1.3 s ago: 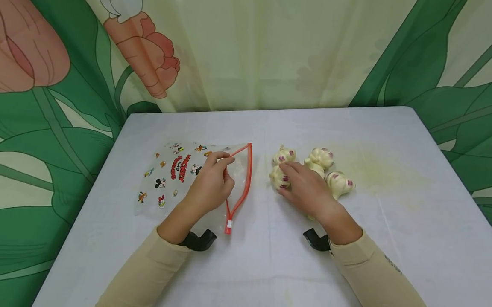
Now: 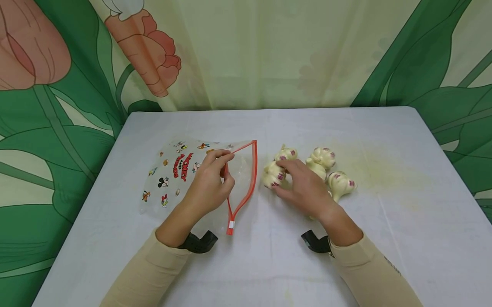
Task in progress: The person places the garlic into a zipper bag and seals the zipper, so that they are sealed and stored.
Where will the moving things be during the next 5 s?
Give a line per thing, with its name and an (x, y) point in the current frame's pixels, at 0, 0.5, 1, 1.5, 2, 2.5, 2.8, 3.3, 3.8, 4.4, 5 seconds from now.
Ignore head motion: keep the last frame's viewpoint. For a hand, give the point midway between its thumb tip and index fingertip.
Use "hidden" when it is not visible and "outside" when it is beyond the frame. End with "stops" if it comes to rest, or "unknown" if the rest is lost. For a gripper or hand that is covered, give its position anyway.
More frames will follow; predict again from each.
white garlic bulb with purple spots: (274, 175) (260, 171) (246, 171) (242, 167) hidden hidden hidden hidden hidden hidden hidden
white garlic bulb with purple spots: (314, 198) (314, 198) (314, 198) (314, 198) (314, 198) (314, 198) (314, 198) (314, 198) (318, 199) (313, 199) (293, 180)
right hand: (278, 175) (266, 174) (251, 173) (247, 170) (251, 170) (268, 169) (290, 173) (317, 187) (323, 197) (319, 199) (302, 183)

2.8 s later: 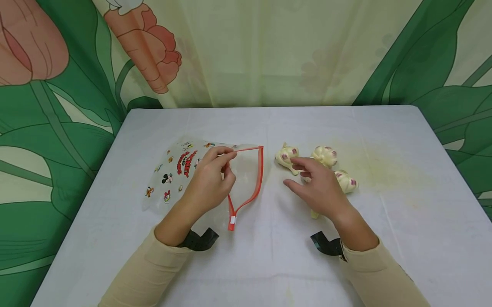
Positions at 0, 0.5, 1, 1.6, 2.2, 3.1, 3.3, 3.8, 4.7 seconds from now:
white garlic bulb with purple spots: (321, 197) (321, 197) (323, 199) (318, 199) (299, 181) (250, 171) (245, 173) (239, 171) (236, 174)
right hand: (291, 172) (319, 186) (325, 196) (320, 199) (303, 183) (253, 172) (250, 173) (246, 173) (245, 177)

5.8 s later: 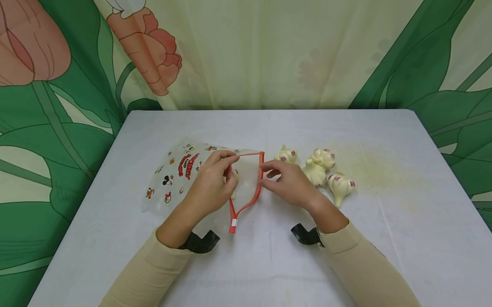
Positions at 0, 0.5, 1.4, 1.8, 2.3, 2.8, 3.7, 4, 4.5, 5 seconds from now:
white garlic bulb with purple spots: (314, 174) (314, 174) (314, 174) (309, 177) (308, 178) (305, 180) (286, 175) (276, 175) (264, 175) (249, 176)
right hand: (264, 174) (294, 163) (310, 164) (310, 166) (309, 169) (309, 171) (301, 172) (294, 174) (282, 176) (267, 177)

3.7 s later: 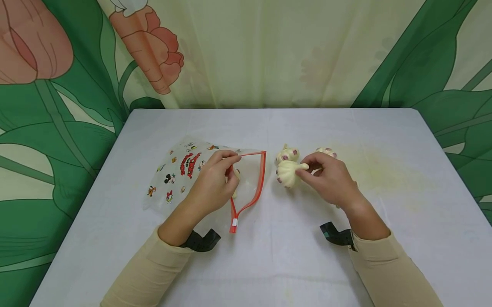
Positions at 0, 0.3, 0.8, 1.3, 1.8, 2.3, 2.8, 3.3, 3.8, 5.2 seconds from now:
white garlic bulb with purple spots: (288, 173) (278, 173) (266, 174) (252, 174) (243, 179) (239, 178) stops
right hand: (303, 171) (296, 173) (284, 175) (269, 176) (257, 182) (250, 182) (248, 178) (246, 178) (244, 175) (280, 157)

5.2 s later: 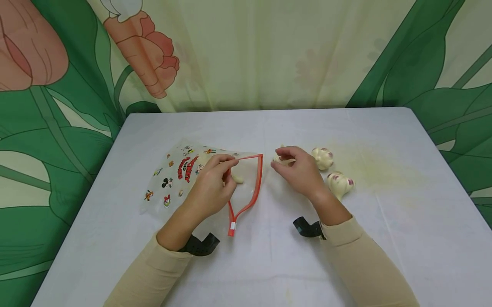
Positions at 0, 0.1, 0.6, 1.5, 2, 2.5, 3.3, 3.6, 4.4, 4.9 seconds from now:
white garlic bulb with purple spots: (284, 159) (284, 159) (284, 159) (283, 157) (282, 157) (282, 157) (278, 163) (270, 173) (246, 184) (242, 191)
right hand: (277, 158) (282, 155) (287, 154) (286, 154) (285, 154) (285, 155) (282, 161) (275, 171) (251, 183) (242, 189)

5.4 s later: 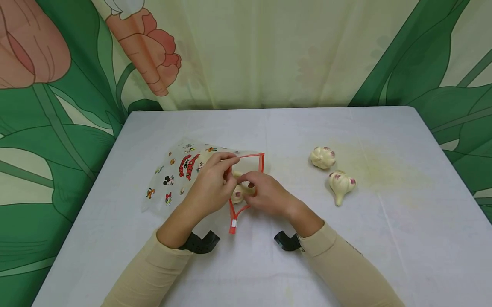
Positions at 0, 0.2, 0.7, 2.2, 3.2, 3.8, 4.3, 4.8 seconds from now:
right hand: (243, 189) (242, 189) (245, 187) (250, 184) (313, 175) (341, 173) (345, 177) (346, 182)

